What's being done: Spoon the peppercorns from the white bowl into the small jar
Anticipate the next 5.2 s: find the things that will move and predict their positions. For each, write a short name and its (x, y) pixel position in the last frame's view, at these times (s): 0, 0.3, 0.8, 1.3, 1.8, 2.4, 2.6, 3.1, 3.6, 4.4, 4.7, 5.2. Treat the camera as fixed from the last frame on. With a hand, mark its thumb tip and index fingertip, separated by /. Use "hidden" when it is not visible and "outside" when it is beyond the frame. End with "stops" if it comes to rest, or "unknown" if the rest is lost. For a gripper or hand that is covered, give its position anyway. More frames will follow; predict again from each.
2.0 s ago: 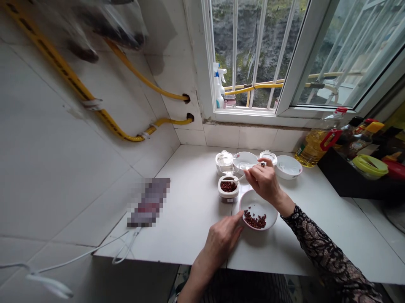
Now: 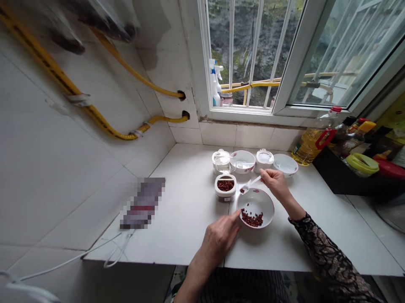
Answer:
small white plastic spoon: (251, 183) (239, 173) (250, 184) (252, 209) (255, 199) (254, 191) (249, 178) (239, 177) (249, 200) (253, 208) (254, 205) (257, 197)
right hand: (258, 169)/(266, 183) (247, 163)/(254, 177) (257, 174)/(264, 187) (253, 193)/(265, 204) (259, 185)/(269, 199) (261, 175)/(268, 189) (257, 164)/(264, 179) (246, 172)/(251, 182) (253, 188)/(262, 199) (254, 195)/(266, 205) (256, 190)/(266, 204) (261, 183)/(269, 198)

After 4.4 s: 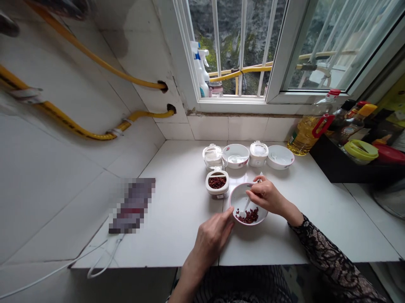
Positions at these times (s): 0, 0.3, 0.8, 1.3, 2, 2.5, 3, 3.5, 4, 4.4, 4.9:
small white plastic spoon: (247, 205) (248, 201) (250, 193) (251, 191) (220, 170) (246, 186) (248, 206) (255, 196) (253, 192) (244, 174) (227, 173)
right hand: (247, 190)/(260, 200) (249, 185)/(261, 199) (254, 178)/(264, 192) (254, 176)/(263, 189) (225, 162)/(233, 174) (252, 174)/(259, 186) (248, 192)/(261, 202) (255, 181)/(265, 195) (255, 177)/(267, 190) (250, 160)/(259, 175) (232, 166)/(240, 177)

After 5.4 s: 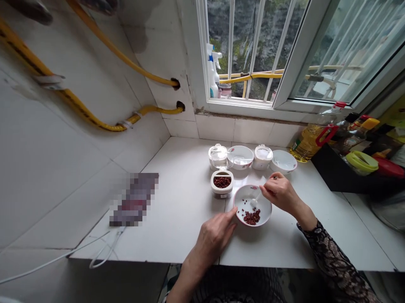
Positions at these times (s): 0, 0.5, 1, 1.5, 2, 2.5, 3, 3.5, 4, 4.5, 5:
small white plastic spoon: (258, 197) (254, 204) (257, 198) (258, 195) (250, 177) (232, 171) (254, 190) (250, 207) (255, 196) stops
right hand: (260, 185)/(270, 196) (258, 189)/(269, 202) (261, 183)/(271, 198) (262, 180)/(272, 194) (257, 163)/(264, 178) (238, 164)/(245, 177) (257, 180)/(267, 192) (253, 190)/(265, 201) (258, 181)/(269, 195) stops

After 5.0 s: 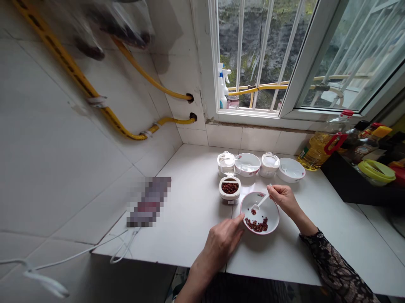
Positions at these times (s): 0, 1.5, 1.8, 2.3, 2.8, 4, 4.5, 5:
small white plastic spoon: (262, 200) (253, 180) (266, 201) (263, 213) (260, 214) (253, 181) (240, 177) (256, 202)
right hand: (266, 186)/(275, 200) (262, 172)/(267, 185) (266, 189)/(277, 201) (263, 194)/(278, 205) (260, 199)/(273, 210) (261, 168)/(267, 184) (246, 174)/(250, 182) (261, 191)/(269, 203)

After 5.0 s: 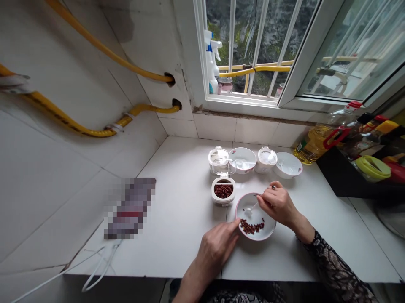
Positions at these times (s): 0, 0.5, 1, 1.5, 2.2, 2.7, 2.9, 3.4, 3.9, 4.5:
small white plastic spoon: (253, 206) (255, 211) (258, 204) (238, 176) (230, 190) (225, 188) (236, 181) (237, 184) (253, 202) (256, 217)
right hand: (259, 194)/(267, 207) (260, 194)/(270, 209) (264, 187)/(270, 203) (247, 167)/(255, 182) (233, 186)/(241, 193) (233, 182)/(239, 192) (242, 174)/(246, 185) (244, 176)/(253, 188) (257, 193)/(265, 204) (257, 200)/(270, 211)

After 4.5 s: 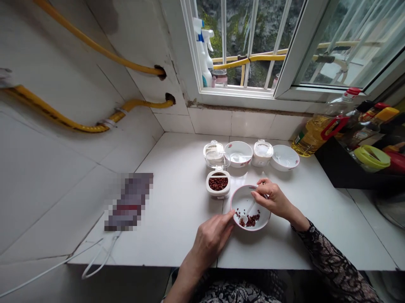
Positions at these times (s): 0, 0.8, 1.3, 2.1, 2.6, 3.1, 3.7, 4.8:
small white plastic spoon: (250, 209) (244, 177) (232, 177) (247, 208) (249, 204) (250, 182) (233, 176) (254, 204)
right hand: (252, 192)/(264, 202) (251, 163)/(258, 179) (240, 171)/(246, 182) (250, 193)/(263, 205) (254, 187)/(265, 202) (257, 167)/(263, 183) (239, 169)/(248, 181) (257, 187)/(270, 201)

